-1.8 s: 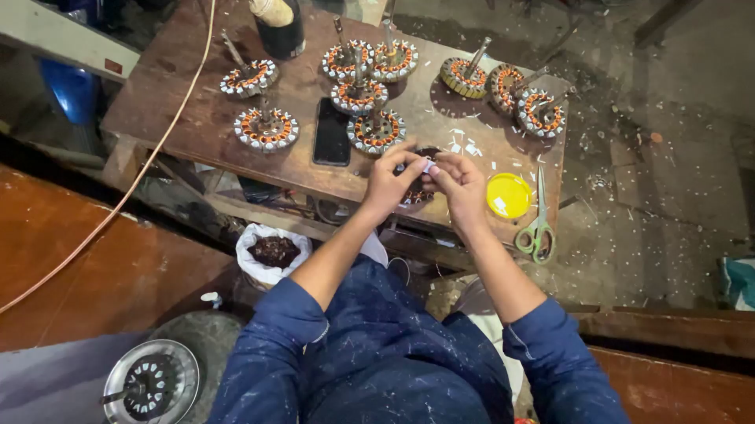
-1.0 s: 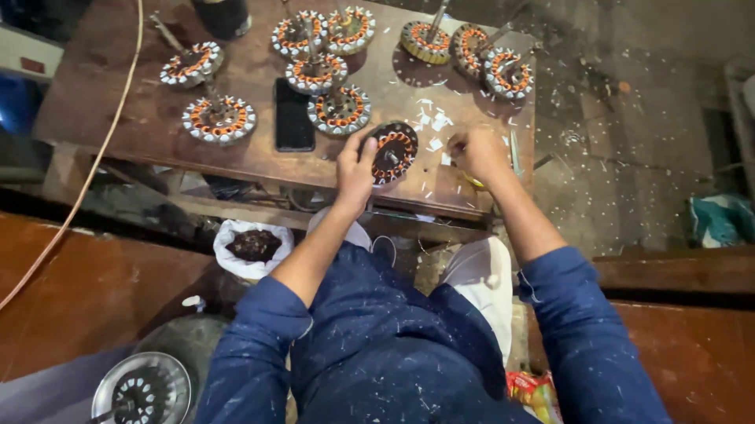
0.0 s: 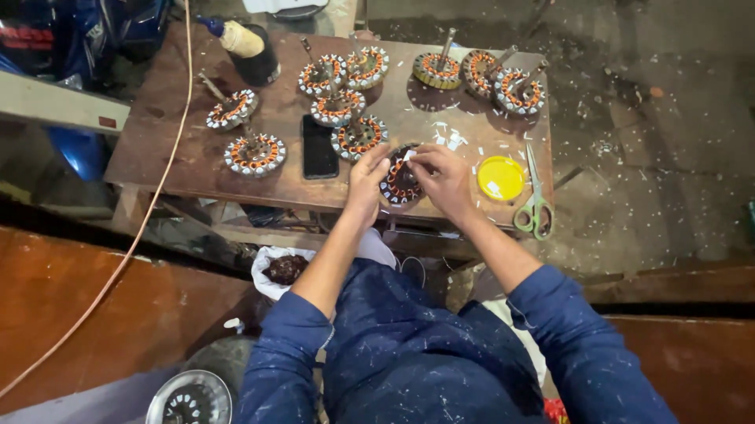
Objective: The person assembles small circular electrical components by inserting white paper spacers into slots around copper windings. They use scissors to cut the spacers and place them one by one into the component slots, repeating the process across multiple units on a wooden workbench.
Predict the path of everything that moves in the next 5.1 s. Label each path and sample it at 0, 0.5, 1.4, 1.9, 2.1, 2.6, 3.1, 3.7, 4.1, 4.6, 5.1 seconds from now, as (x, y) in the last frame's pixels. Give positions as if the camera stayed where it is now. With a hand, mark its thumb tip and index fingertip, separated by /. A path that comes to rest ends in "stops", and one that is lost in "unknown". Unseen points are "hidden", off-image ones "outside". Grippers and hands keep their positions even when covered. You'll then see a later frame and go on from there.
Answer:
dark stator with copper windings: (403, 178) (393, 178) (387, 173) (393, 172) (393, 181) (393, 181) (398, 180) (388, 185) stops
small white paper spacer: (409, 155) (393, 154) hidden hidden hidden hidden hidden hidden hidden hidden hidden
small white paper spacer: hidden hidden hidden (421, 145) (399, 166) (394, 153) (395, 148) (385, 160) (387, 156) hidden hidden
left hand: (387, 160)/(388, 145) (383, 160)/(393, 150) (355, 175)/(354, 167) (378, 165)/(370, 150) (392, 163)/(394, 164) (383, 163)/(393, 156) (383, 166)/(383, 148) stops
right hand: (411, 166)/(412, 158) (392, 158)/(396, 153) (457, 155)/(444, 140) (427, 149)/(424, 138) (404, 173)/(405, 159) (400, 162)/(403, 159) (400, 152)/(405, 152) (392, 159)/(394, 157) (390, 159)/(393, 154) (397, 163)/(395, 148) (397, 160)/(398, 147)

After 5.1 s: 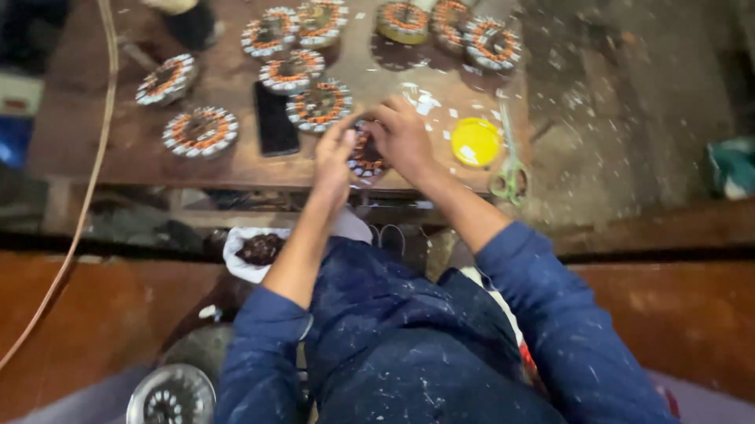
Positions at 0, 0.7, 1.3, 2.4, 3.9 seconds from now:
dark stator with copper windings: (368, 151) (366, 146) (365, 146) (386, 150) (324, 153)
left hand: (353, 134)/(358, 118) (348, 129)/(347, 118) (340, 127)/(337, 123) (368, 135)/(371, 112) (332, 150)/(328, 140)
right hand: (372, 128)/(372, 113) (384, 120)/(387, 97) (462, 161)/(461, 152) (390, 128)/(394, 127) (399, 176)/(401, 166)

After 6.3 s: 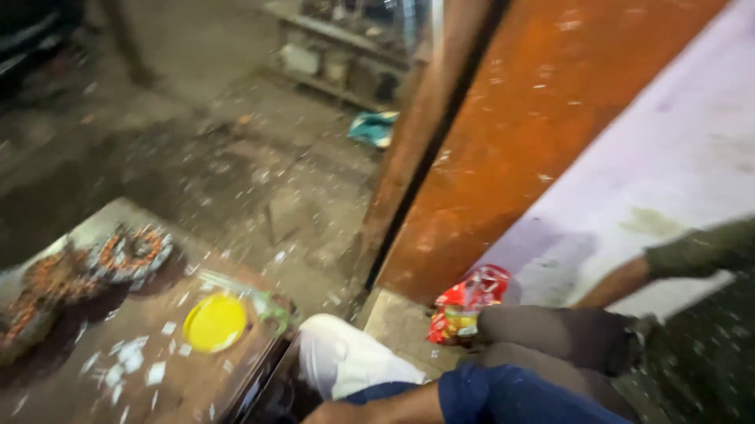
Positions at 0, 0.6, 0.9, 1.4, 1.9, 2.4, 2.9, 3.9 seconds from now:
green-handled scissors: (250, 297) (266, 303) (257, 304) (260, 304) (273, 303) (263, 398) (263, 408) (300, 356)
white paper strip: hidden (212, 390) (222, 306) (218, 313) (215, 325) (217, 372) (210, 390) (207, 328)
left hand: (217, 415)/(214, 414) (210, 410)/(201, 402) (242, 328)/(212, 304) (223, 316)/(216, 305) (216, 330)/(207, 319) (220, 375)/(215, 360) (216, 388)/(209, 378) (217, 329)/(202, 321)
right hand: outside (275, 292)/(271, 283) (276, 316)/(273, 299) (284, 326)/(284, 298) (288, 316)/(266, 284) outside/(250, 369) outside/(249, 379) (299, 387)/(289, 334)

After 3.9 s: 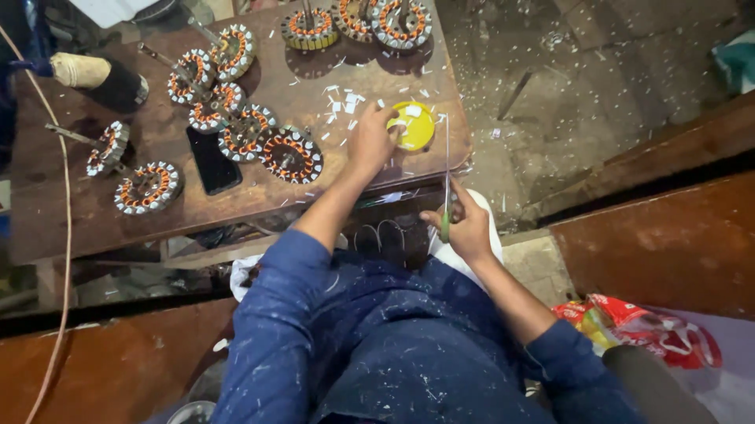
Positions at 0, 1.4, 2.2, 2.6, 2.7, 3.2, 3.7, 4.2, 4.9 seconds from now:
dark stator with copper windings: (291, 155) (291, 155) (332, 158) (332, 139) (335, 144) (339, 145) stops
green-handled scissors: (447, 191) (449, 137) (399, 178) (399, 178) (399, 178) (399, 178) (399, 178) (464, 149) (335, 197)
white paper strip: (395, 124) (402, 143) hidden hidden hidden hidden hidden hidden hidden
small white paper spacer: hidden hidden hidden (411, 102) (411, 107) (410, 103) (350, 152) (324, 137) (337, 139)
left hand: (401, 130)/(395, 115) (399, 143)/(406, 130) (316, 131)/(308, 122) (309, 135)/(315, 128) (310, 136)/(315, 129) (317, 144)/(316, 128) (343, 155)/(334, 145) (323, 142)/(322, 127) (335, 149)/(334, 137)
right hand: (424, 217)/(446, 175) (442, 166)/(447, 143) (405, 152)/(404, 143) (428, 114)/(420, 102) (428, 117)/(417, 103) (411, 103)/(409, 95) (364, 146)/(356, 140) (469, 169)/(488, 135) (360, 222)/(352, 155)

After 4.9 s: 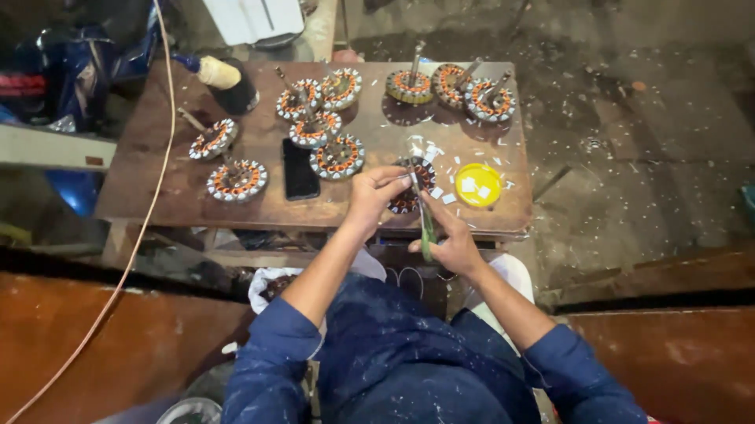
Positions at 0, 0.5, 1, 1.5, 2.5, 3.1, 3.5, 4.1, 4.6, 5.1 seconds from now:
green-handled scissors: (422, 214) (458, 163) (439, 174) stops
small white paper spacer: (409, 173) (411, 182) (413, 190) (411, 166) hidden hidden hidden hidden hidden hidden
small white paper spacer: hidden hidden hidden hidden hidden hidden hidden hidden (440, 170) (401, 170)
left hand: (406, 181)/(407, 171) (411, 186)/(412, 177) (410, 196)/(411, 186) (389, 178)/(388, 163) (390, 176)/(398, 163) (387, 177)/(395, 165) (382, 175)/(379, 170) (387, 178)/(382, 171) (384, 175)/(379, 169) (383, 177)/(389, 168)
right hand: (409, 250)/(421, 190) (451, 213)/(462, 178) (422, 196)/(414, 190) (413, 173)/(415, 172) (403, 168)/(406, 167) (398, 171)/(397, 167) (458, 171)/(449, 163) (446, 189)/(438, 175) (443, 177)/(446, 166) (405, 178)/(406, 171)

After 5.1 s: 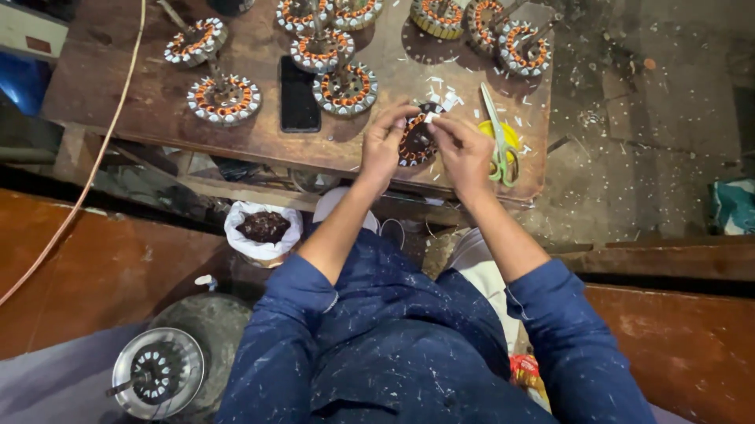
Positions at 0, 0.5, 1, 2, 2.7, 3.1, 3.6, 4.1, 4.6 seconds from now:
small white paper spacer: (431, 118) (416, 109) (411, 110) hidden hidden hidden hidden hidden hidden
small white paper spacer: hidden hidden hidden hidden (468, 130) (433, 118) (413, 111) hidden hidden
left hand: (403, 123)/(412, 113) (403, 126)/(412, 108) (402, 128)/(409, 111) (401, 116)/(395, 109) (395, 115)/(392, 106) (394, 118)/(399, 105) (398, 115)/(405, 99) stops
right hand: (434, 128)/(436, 121) (420, 119)/(423, 117) (417, 118)/(420, 115) (478, 140)/(473, 131) (470, 137)/(465, 128) (432, 130)/(435, 121) (415, 120)/(419, 116) (419, 122)/(419, 118) (415, 116)/(420, 116)

